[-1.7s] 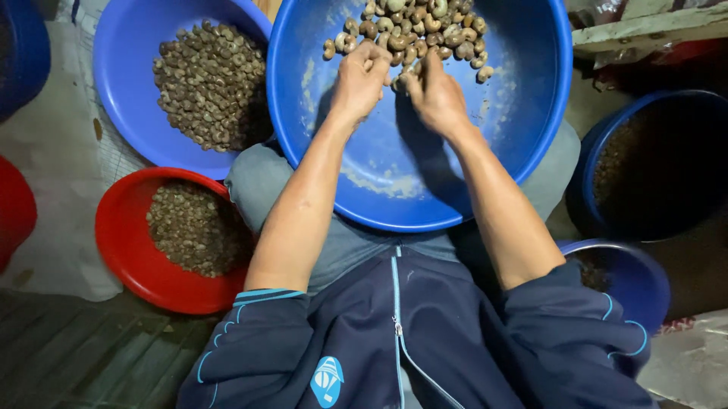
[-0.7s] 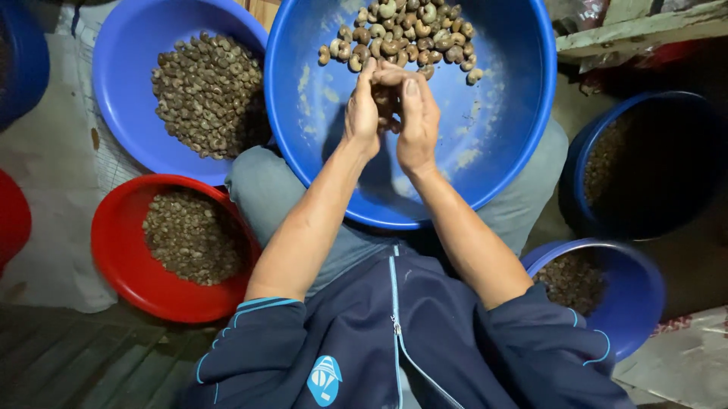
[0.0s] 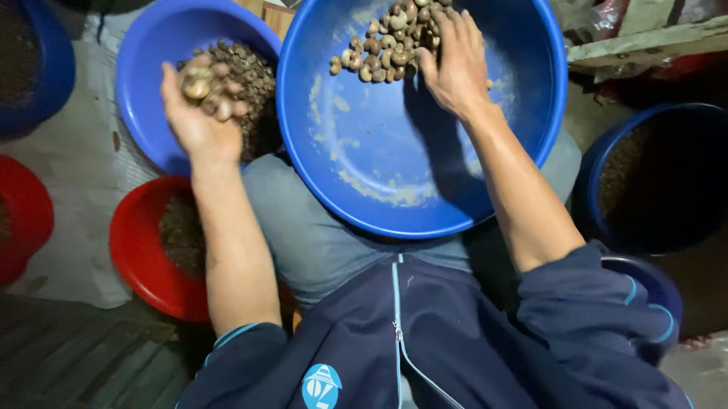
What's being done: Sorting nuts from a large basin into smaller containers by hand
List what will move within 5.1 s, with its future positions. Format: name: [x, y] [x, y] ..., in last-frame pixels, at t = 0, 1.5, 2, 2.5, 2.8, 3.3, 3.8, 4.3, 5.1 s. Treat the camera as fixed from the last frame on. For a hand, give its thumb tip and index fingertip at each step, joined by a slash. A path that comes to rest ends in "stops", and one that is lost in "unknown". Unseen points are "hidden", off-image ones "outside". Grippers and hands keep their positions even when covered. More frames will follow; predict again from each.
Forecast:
left hand: [163, 70]/[200, 58] [373, 124]/[380, 119] [368, 108]/[378, 106] [386, 124]/[392, 98] [385, 114]/[383, 107] [389, 102]/[388, 105] [371, 95]/[371, 95] [380, 110]/[370, 96] [370, 71]/[392, 97]
right hand: [424, 53]/[440, 12] [383, 204]/[396, 201] [404, 131]/[407, 117] [466, 77]/[458, 91] [425, 118]/[440, 103] [433, 96]/[437, 107] [409, 119]/[422, 90] [418, 83]/[428, 99] [381, 103]/[390, 103]

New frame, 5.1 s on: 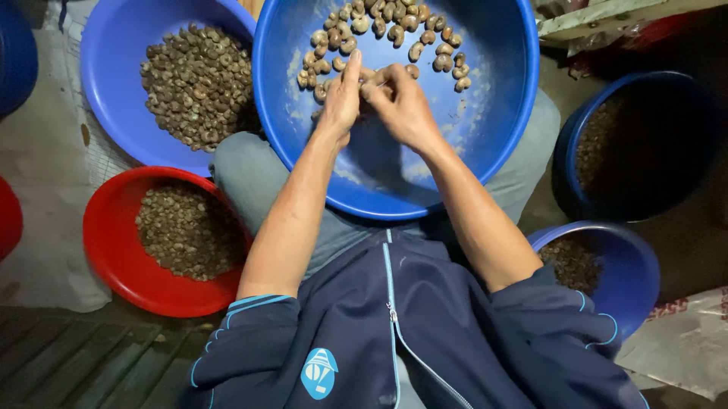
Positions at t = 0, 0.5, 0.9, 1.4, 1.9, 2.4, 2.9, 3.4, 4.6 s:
handful of cashew nuts: [369, 93] [356, 102] [341, 84] hidden hidden hidden hidden hidden hidden
left hand: [354, 56]/[379, 84] [343, 56]/[374, 73] [340, 53]/[347, 61] [149, 81]/[130, 82] [360, 123]/[357, 116] [377, 139]/[376, 132] [358, 87]/[345, 75] [336, 87]/[333, 92] [314, 105]/[316, 104]
right hand: [367, 90]/[376, 90] [376, 123]/[351, 76] [432, 94]/[428, 64] [464, 81]/[468, 58] [411, 97]/[423, 91] [463, 67]/[448, 74] [378, 140]/[382, 134] [376, 151]/[380, 138] [385, 117]/[390, 126]

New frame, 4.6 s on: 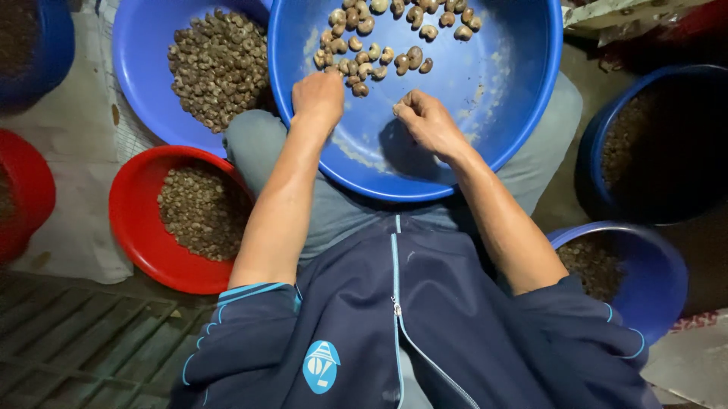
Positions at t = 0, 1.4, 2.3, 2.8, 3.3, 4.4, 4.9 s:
handful of cashew nuts: hidden hidden hidden hidden hidden [343, 74] [373, 81]
left hand: [327, 95]/[329, 94] [359, 96]/[360, 86] [378, 72]/[376, 80] [349, 81]/[349, 80] [357, 60]/[353, 55] [343, 43]/[349, 47] [362, 53]/[384, 65]
right hand: [397, 108]/[402, 117] [434, 65]/[415, 60] [413, 81]/[431, 72] [420, 49]/[421, 70] [375, 86]/[379, 70] [367, 107]/[371, 98] [365, 91]/[379, 82]

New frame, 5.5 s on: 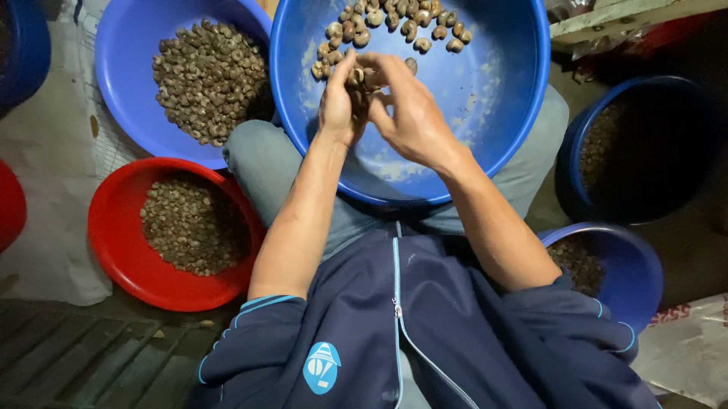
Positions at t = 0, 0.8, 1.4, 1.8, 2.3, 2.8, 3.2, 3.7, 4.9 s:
handful of cashew nuts: hidden hidden hidden hidden hidden [429, 77] [418, 77] [406, 77] [451, 80]
left hand: [348, 54]/[371, 69] [167, 101]/[156, 94] [358, 69]/[359, 57] [373, 103]/[377, 83] [368, 93]/[362, 80] [379, 83]/[382, 64] [373, 89]/[368, 75] [370, 77]/[368, 75] [393, 83]/[393, 84]
right hand: [378, 101]/[362, 56] [366, 45]/outside [422, 51]/[446, 11] [415, 89]/[418, 61] [400, 108]/[397, 92] [434, 74]/[429, 60] [389, 82]/[403, 77] [400, 91]/[410, 88] [461, 47]/[444, 57]

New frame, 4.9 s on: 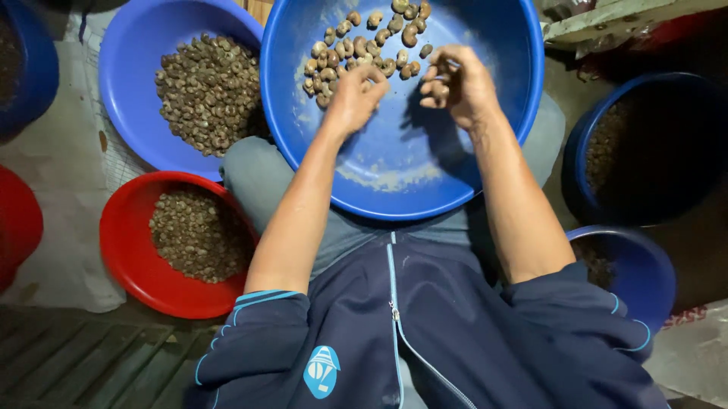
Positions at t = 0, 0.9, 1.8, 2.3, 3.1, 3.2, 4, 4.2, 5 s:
handful of cashew nuts: [441, 82] hidden [374, 108] [193, 97] hidden hidden hidden hidden hidden
left hand: [385, 87]/[385, 88] [398, 89]/[395, 91] [363, 78]/[380, 92] [153, 79]/[178, 66] [313, 89]/[317, 58] [331, 89]/[342, 53] [343, 110]/[338, 100] [331, 85]/[328, 77] [345, 100]/[333, 91]
right hand: [448, 48]/[433, 58] [419, 74]/[428, 81] [405, 75]/[384, 72] [426, 83]/[414, 91] [423, 93]/[411, 100] [423, 93]/[413, 100] [386, 109]/[386, 107] [370, 119]/[364, 106] [377, 78]/[381, 84]

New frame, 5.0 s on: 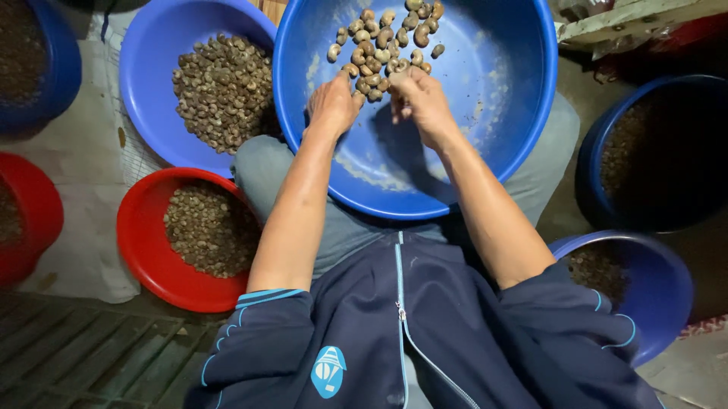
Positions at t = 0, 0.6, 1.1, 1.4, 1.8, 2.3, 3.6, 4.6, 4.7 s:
handful of cashew nuts: [347, 77] [348, 80] [353, 82] [356, 84] [359, 86] hidden [353, 77] [305, 88] [249, 87]
left hand: [358, 99]/[346, 89] [346, 56]/[356, 51] [363, 91]/[360, 73] [365, 100]/[356, 83] [363, 63]/[363, 66] [371, 78]/[373, 78] [345, 40]/[367, 50] [277, 51]/[310, 58] [214, 56]/[248, 57]
right hand: [391, 78]/[395, 84] [383, 105]/[391, 102] [409, 54]/[404, 84] [389, 88]/[394, 73] [397, 106]/[394, 89] [388, 110]/[390, 103] [390, 86]/[401, 87] [407, 71]/[400, 53] [397, 73]/[399, 45]

